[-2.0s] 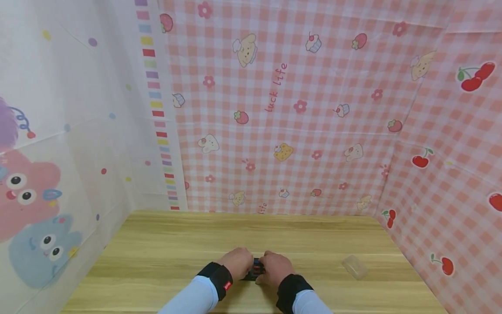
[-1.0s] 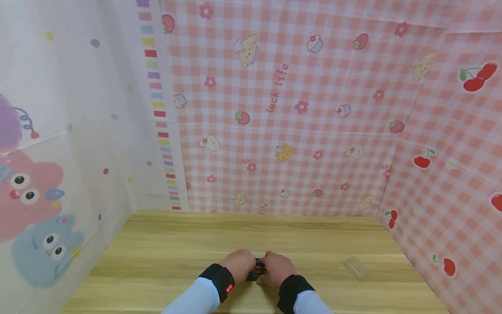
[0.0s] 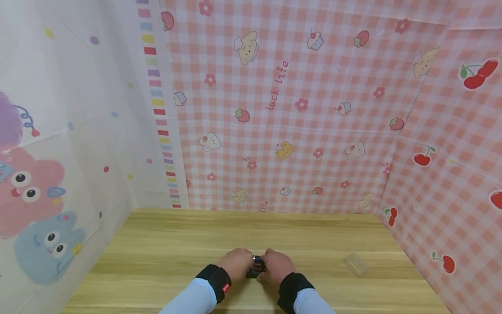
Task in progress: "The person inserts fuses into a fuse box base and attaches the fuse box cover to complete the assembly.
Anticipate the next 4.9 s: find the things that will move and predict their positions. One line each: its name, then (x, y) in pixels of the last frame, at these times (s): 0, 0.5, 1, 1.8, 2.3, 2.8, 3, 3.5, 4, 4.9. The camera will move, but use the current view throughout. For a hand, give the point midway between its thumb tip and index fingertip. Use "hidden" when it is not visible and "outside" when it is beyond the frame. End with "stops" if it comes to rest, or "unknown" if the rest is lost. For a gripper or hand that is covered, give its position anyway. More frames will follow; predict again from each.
left hand: (246, 265) (246, 264) (243, 264) (239, 261) (235, 258) (234, 258) stops
right hand: (259, 267) (259, 267) (258, 266) (257, 263) (265, 256) (280, 254) (287, 254) (302, 254) (320, 250) (344, 259)

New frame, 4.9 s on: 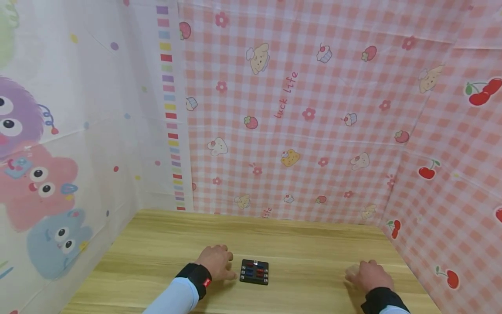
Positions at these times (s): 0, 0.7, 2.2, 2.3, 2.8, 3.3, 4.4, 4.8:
clear plastic fuse box cover: (355, 274) (352, 275) (303, 265) (298, 265) (279, 258) (263, 261) (253, 269) (252, 269)
right hand: (347, 268) (347, 276) (302, 258) (299, 257) (279, 255) (263, 257) (253, 265) (252, 266)

